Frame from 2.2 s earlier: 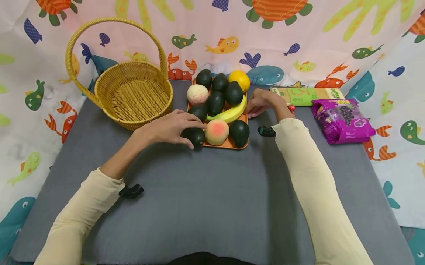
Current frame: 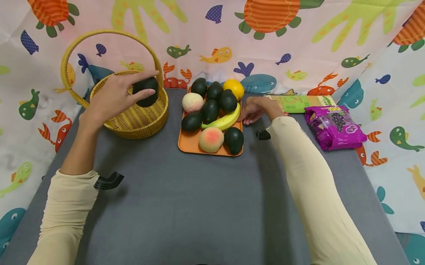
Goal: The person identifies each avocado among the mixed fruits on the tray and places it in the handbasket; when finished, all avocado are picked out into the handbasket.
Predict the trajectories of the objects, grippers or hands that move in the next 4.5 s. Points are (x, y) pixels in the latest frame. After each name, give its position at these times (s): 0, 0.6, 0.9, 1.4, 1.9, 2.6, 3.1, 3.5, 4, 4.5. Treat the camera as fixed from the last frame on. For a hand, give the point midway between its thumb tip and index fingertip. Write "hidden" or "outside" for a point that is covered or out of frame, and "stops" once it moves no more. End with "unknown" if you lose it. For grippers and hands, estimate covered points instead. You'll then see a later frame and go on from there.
dark green avocado: (145, 91) (119, 82) (116, 85) (117, 97) (119, 95) (122, 98) stops
left hand: (158, 84) (133, 73) (130, 76) (130, 90) (130, 89) (132, 80) (149, 77) (171, 83) (196, 104) (206, 122)

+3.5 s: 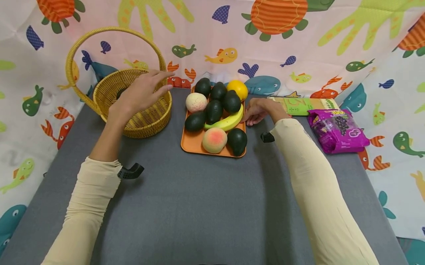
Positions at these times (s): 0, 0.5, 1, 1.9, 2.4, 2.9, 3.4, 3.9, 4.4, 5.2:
dark green avocado: (195, 121) (195, 121) (195, 121) (195, 121) (195, 123) (197, 119) (196, 115) (192, 108) (178, 94) (153, 76)
left hand: (177, 82) (201, 104) (210, 123) (205, 128) (202, 127) (205, 121) (206, 116) (202, 109) (190, 94) (160, 78)

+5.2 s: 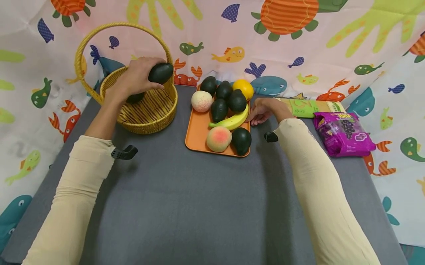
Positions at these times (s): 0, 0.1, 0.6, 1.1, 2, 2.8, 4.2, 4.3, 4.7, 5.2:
dark green avocado: (161, 73) (159, 73) (154, 83) (147, 81) (146, 85) stops
dark green avocado: (241, 141) (241, 141) (241, 141) (241, 141) (241, 141) (241, 141) (241, 141) (241, 141) (243, 143) (247, 134)
left hand: (167, 76) (166, 75) (158, 80) (147, 80) (159, 73) (210, 98) (250, 148) (249, 148) (250, 146) (252, 137)

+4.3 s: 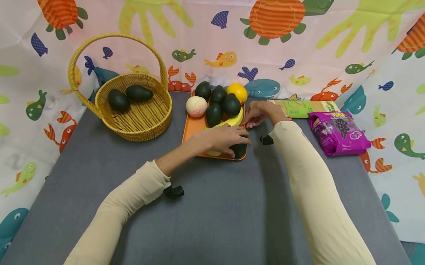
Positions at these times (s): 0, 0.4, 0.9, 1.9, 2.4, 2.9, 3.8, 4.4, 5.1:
dark green avocado: (238, 146) (238, 146) (241, 137) (235, 119) (232, 116) (216, 107) (140, 100) (126, 113) (132, 110)
left hand: (244, 150) (245, 148) (247, 139) (242, 115) (235, 108) (218, 100) (148, 86) (134, 98) (135, 97)

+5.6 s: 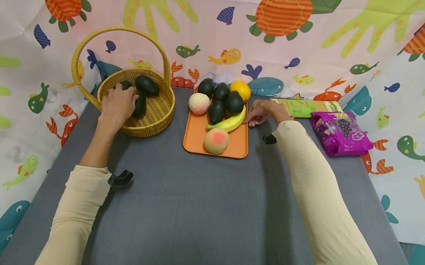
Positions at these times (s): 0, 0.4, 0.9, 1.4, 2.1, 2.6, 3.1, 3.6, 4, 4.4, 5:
dark green avocado: (234, 102) (234, 102) (234, 102) (234, 102) (234, 102) (235, 106) (234, 99) (201, 85) (170, 83) (156, 95) (155, 100)
left hand: (140, 93) (145, 89) (170, 89) (205, 87) (243, 93) (244, 106) (242, 101) (209, 85) (179, 83) (166, 95) (162, 101)

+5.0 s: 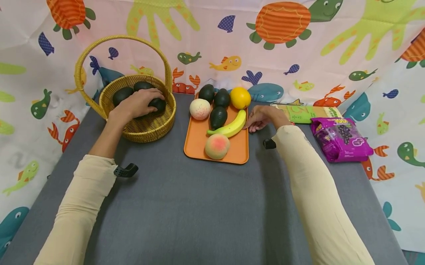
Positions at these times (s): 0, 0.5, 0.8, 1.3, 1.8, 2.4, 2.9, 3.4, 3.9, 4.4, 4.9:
dark green avocado: (218, 118) (218, 118) (218, 118) (218, 118) (218, 118) (218, 118) (218, 118) (218, 117) (220, 109) (217, 101) (215, 99)
left hand: (163, 106) (164, 101) (167, 98) (183, 93) (204, 96) (220, 118) (222, 122) (223, 119) (225, 111) (226, 102) (224, 95)

